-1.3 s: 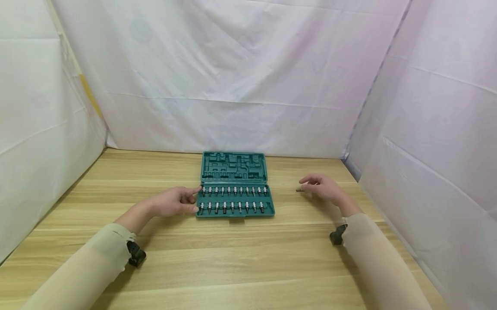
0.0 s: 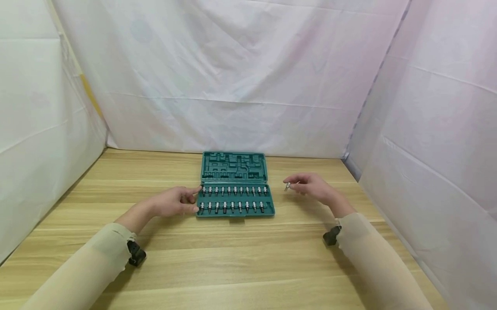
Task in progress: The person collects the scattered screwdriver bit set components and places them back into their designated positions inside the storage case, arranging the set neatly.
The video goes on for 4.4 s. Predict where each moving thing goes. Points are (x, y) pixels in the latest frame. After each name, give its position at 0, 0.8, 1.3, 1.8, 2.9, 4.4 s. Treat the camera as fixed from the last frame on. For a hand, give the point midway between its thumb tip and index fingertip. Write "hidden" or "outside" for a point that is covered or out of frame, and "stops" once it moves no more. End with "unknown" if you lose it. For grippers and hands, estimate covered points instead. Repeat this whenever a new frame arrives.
silver screwdriver bit socket: (287, 186) (276, 190) (273, 198) (270, 204) stops
right hand: (289, 184) (277, 189) (273, 197) (269, 202) stops

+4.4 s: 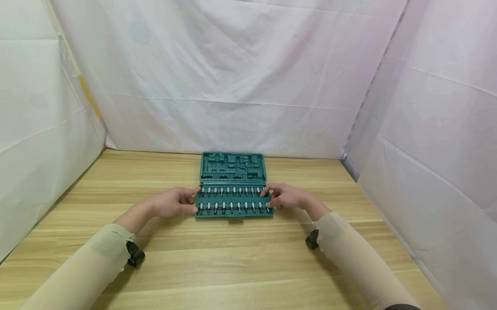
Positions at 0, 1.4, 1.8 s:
right hand: (264, 202) (268, 153) (266, 151)

